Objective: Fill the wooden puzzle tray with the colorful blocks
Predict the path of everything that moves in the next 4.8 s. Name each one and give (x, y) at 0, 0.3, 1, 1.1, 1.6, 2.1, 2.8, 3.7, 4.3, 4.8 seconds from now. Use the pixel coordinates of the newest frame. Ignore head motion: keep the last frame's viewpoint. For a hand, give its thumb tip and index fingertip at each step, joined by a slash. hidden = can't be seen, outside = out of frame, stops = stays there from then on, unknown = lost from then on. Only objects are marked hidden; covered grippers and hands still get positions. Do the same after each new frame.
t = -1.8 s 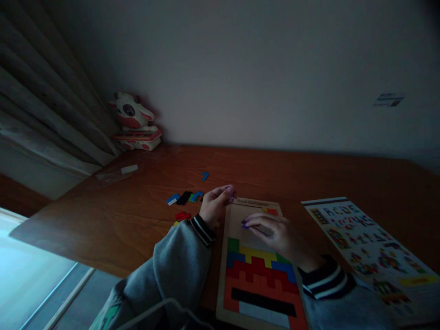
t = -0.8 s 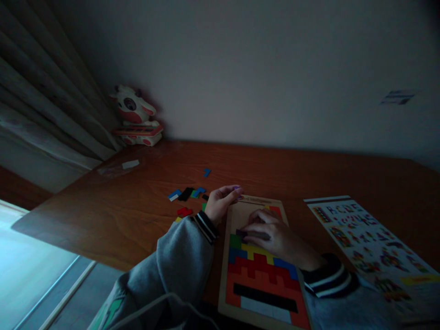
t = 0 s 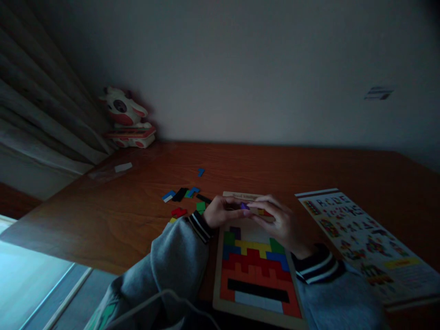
purple block: (244, 206) (245, 205) (266, 214) (264, 220) (264, 235) (267, 239) stops
purple block: hidden hidden hidden hidden hidden hidden (245, 207) (249, 211) (261, 203) (262, 202)
purple block: hidden hidden (238, 197) (239, 196) (239, 198) (239, 199) (243, 205) (247, 209) (261, 200) (262, 199)
left hand: (250, 214)/(253, 206) (249, 211)/(253, 204) (245, 200)/(244, 197) (246, 201)/(245, 198) (246, 202)/(246, 199) (247, 204)/(246, 201) (250, 217)/(251, 205) (253, 220)/(256, 212) (210, 192)/(212, 189) (194, 194)/(199, 190)
right hand: (251, 214)/(247, 206) (253, 214)/(250, 206) (266, 216)/(262, 208) (266, 220)/(263, 217) (263, 231)/(265, 230) (265, 234)/(266, 234) (253, 218)/(247, 202) (252, 218)/(245, 207) (261, 207)/(258, 195) (262, 207)/(260, 194)

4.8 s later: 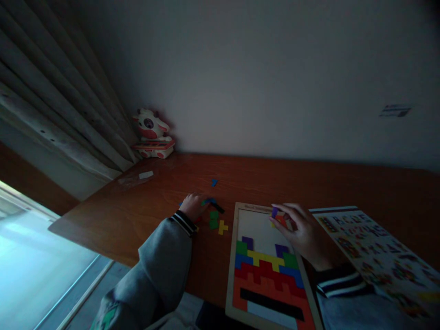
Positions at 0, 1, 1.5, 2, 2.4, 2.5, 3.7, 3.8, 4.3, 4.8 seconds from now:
purple block: (274, 214) (291, 204) (288, 206) (288, 206) (275, 216) (274, 217) (268, 218) (267, 216) (266, 219) (271, 236)
purple block: (274, 211) (293, 202) (289, 203) (289, 204) (274, 214) (273, 214) (256, 214) (255, 213) (256, 212) (252, 206)
blue block: (210, 200) (285, 239) (291, 246) (287, 244) (287, 244) (287, 244) (287, 244) (287, 244) (287, 244) hidden
left hand: (209, 203)/(213, 199) (283, 243)/(284, 243) (287, 258)/(290, 251) (281, 236)/(287, 237) (277, 218)/(278, 214) (277, 219)/(278, 214) (263, 221)/(262, 211) (263, 221)/(262, 213) (265, 221)/(262, 213) (260, 213)/(257, 208)
right hand: (274, 218)/(273, 206) (287, 208)/(293, 200) (284, 209)/(288, 201) (283, 211)/(287, 202) (275, 221)/(273, 210) (275, 222)/(272, 210) (271, 221)/(266, 217) (271, 221)/(265, 216) (271, 221)/(265, 218) (274, 239)/(262, 233)

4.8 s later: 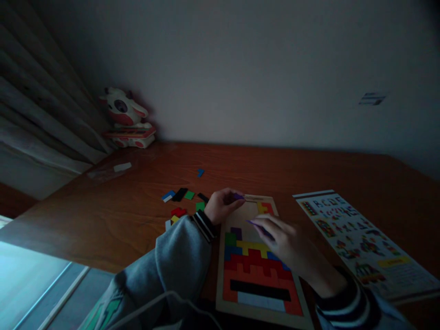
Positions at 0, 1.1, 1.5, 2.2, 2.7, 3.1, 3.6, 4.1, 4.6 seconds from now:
purple block: (256, 225) (259, 231) (253, 239) (252, 240) stops
purple block: (238, 196) hidden hidden hidden hidden (245, 217) (250, 212) stops
blue block: (168, 194) (168, 194) (168, 194) (168, 194) (168, 194) (168, 194) (168, 194) (169, 196) (183, 195)
left hand: (247, 203)/(243, 197) (246, 238)/(251, 235) (246, 239)/(251, 236) (247, 240)/(252, 241) (249, 236)/(254, 236) (250, 222)/(248, 216) (172, 198)/(175, 194) (170, 199)/(170, 195) (193, 187)/(195, 186)
right hand: (259, 228)/(248, 223) (260, 228)/(257, 225) (259, 233)/(256, 226) (261, 237)/(259, 234) (263, 234)/(261, 233) (252, 226)/(249, 219) (255, 217)/(255, 214) (255, 221)/(255, 216) (254, 220)/(254, 215)

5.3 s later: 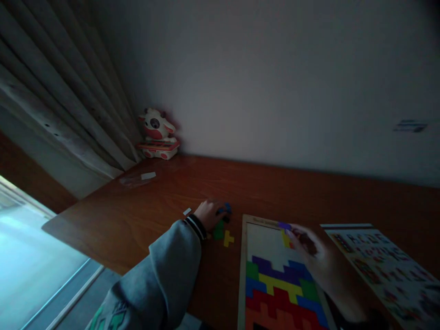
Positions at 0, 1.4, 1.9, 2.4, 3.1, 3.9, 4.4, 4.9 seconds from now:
purple block: (285, 226) hidden hidden (308, 236) (308, 236) hidden hidden hidden
blue block: (223, 210) (270, 231) (257, 216) (256, 222) (254, 222) (267, 230) (283, 223) (300, 215)
blue block: (228, 207) (273, 228) (281, 226) (255, 243) (251, 252) (255, 255) stops
left hand: (226, 213)/(226, 212) (271, 236)/(266, 231) (258, 221)/(252, 219) (252, 224)/(253, 222) (253, 224)/(253, 222) (266, 236)/(262, 229) (223, 227)/(211, 203) (208, 210)/(211, 209)
right hand: (291, 235)/(290, 229) (288, 238)/(281, 234) (287, 232)/(287, 234) (259, 240)/(253, 235) (252, 247)/(257, 247) (270, 234)/(268, 233) (284, 226)/(286, 230) (300, 219)/(302, 223)

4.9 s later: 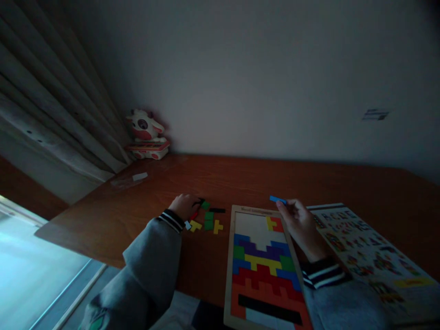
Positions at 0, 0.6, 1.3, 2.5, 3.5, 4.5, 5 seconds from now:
blue block: (278, 200) (279, 198) (278, 198) (273, 210) (267, 207) (271, 204) (268, 204)
black bar block: (197, 202) (200, 198) (207, 197) (254, 206) (247, 215) (242, 212) (242, 212)
black bar block: (195, 204) (195, 204) (195, 204) (195, 204) (195, 204) (209, 199) (209, 198)
left hand: (199, 204)/(202, 203) (198, 203)/(202, 197) (206, 199)/(211, 197) (231, 204)/(232, 202) (246, 227)/(247, 222) (206, 200)/(210, 196) (209, 201)/(211, 197)
right hand: (278, 204)/(281, 207) (279, 202)/(283, 207) (279, 201)/(282, 205) (265, 210)/(264, 211) (267, 208)/(264, 207) (272, 205)/(270, 205) (270, 206)/(267, 203)

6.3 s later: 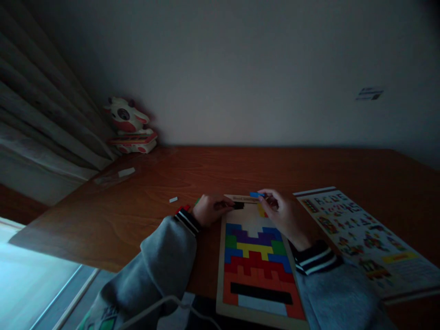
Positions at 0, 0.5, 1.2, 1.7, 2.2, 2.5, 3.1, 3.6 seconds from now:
blue block: (257, 194) (257, 195) (275, 185) (278, 191) stops
black bar block: (235, 206) (242, 213) (234, 208) stops
black bar block: (212, 203) (212, 203) (212, 203) (212, 204) (229, 212) (239, 216) stops
left hand: (231, 208)/(232, 204) (236, 219)/(245, 216) (212, 196)/(216, 194) (210, 206)/(212, 201) (226, 214)/(229, 210) (235, 219)/(238, 216) stops
right hand: (260, 197)/(259, 194) (260, 197)/(259, 194) (281, 189)/(277, 185) (276, 196)/(276, 190) stops

